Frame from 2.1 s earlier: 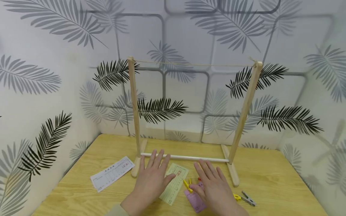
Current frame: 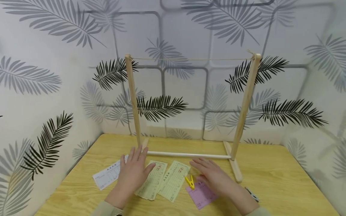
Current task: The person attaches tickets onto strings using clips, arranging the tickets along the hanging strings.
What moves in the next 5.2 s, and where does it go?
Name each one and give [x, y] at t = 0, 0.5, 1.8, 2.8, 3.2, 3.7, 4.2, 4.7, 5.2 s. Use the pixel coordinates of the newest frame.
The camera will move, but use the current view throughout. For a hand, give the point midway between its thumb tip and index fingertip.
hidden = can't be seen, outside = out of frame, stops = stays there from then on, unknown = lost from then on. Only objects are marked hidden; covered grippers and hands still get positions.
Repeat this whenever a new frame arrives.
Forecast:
white paper ticket: [109, 174] [109, 174] [109, 174] [117, 171] [116, 172] [116, 173] [116, 173] [113, 174] [112, 173]
left hand: [154, 152] [147, 151] [125, 150] [119, 158] [117, 161] [117, 164] [117, 165] [114, 163] [112, 162]
right hand: [193, 165] [193, 167] [190, 170] [192, 174] [193, 174] [194, 175] [194, 175] [194, 172] [194, 172]

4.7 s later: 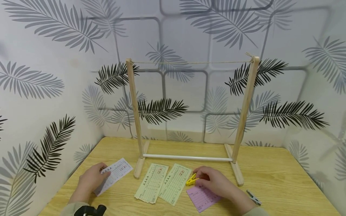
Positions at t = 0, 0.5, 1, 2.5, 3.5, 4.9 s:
white paper ticket: [114, 175] [114, 174] [114, 173] [117, 159] [122, 144] [143, 113]
yellow clip: [192, 180] [192, 179] [192, 179] [192, 179] [192, 167] [170, 77]
left hand: [115, 166] [114, 165] [114, 164] [117, 152] [121, 138] [141, 113]
right hand: [195, 175] [195, 174] [194, 174] [194, 173] [194, 160] [170, 73]

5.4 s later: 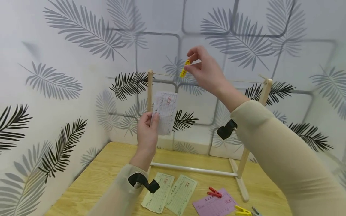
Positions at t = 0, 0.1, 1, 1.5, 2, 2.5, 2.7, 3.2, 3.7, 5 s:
white paper ticket: [165, 113] [166, 112] [168, 103] [168, 103] [167, 101] [166, 101] [166, 101] [166, 101] [165, 102] [162, 101]
yellow clip: [184, 68] [183, 68] [171, 67] [169, 69] [169, 72] [169, 74] stops
left hand: [161, 114] [162, 113] [163, 105] [164, 104] [162, 102] [161, 103] [161, 102] [161, 102] [160, 106] [152, 130]
right hand: [186, 66] [185, 65] [172, 62] [170, 65] [170, 67] [169, 69] [169, 70] [167, 70] [167, 71] [186, 92]

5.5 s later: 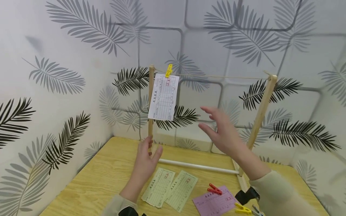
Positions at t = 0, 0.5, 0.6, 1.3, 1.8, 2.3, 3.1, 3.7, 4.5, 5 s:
left hand: [159, 139] [164, 149] [165, 150] [164, 161] [163, 166] [162, 170] [163, 174] stops
right hand: [199, 116] [206, 146] [208, 149] [212, 160] [214, 166] [214, 171] [214, 175] [213, 178] [212, 181] [211, 181]

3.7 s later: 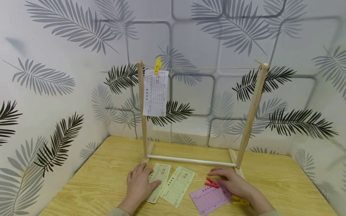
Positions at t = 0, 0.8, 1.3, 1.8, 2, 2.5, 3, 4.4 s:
pale green ticket with a torn edge: [158, 183] [158, 182] [157, 181] [159, 178] [160, 178] [159, 174] [159, 172] [157, 167]
red clip: [212, 183] [211, 184] [210, 185] [210, 184] [211, 183] [210, 181] [212, 176] [214, 165]
left hand: [159, 170] [159, 172] [159, 171] [158, 171] [156, 170] [156, 166] [155, 164] [153, 160]
right hand: [209, 172] [209, 175] [208, 176] [209, 177] [210, 177] [211, 175] [211, 170] [213, 159]

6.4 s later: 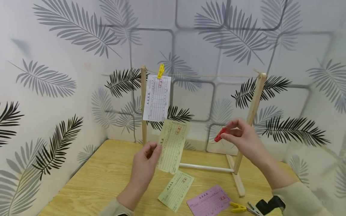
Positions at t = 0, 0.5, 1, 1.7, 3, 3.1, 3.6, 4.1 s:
pale green ticket with a torn edge: [172, 146] [173, 123] [179, 104] [183, 101] stops
red clip: [221, 135] [219, 112] [217, 92] [206, 66] [187, 67] [187, 68] [185, 69] [184, 71]
left hand: [164, 144] [164, 123] [169, 107] [174, 104] stops
right hand: [221, 129] [219, 109] [218, 90] [207, 66] [189, 64] [188, 64] [187, 66] [186, 68]

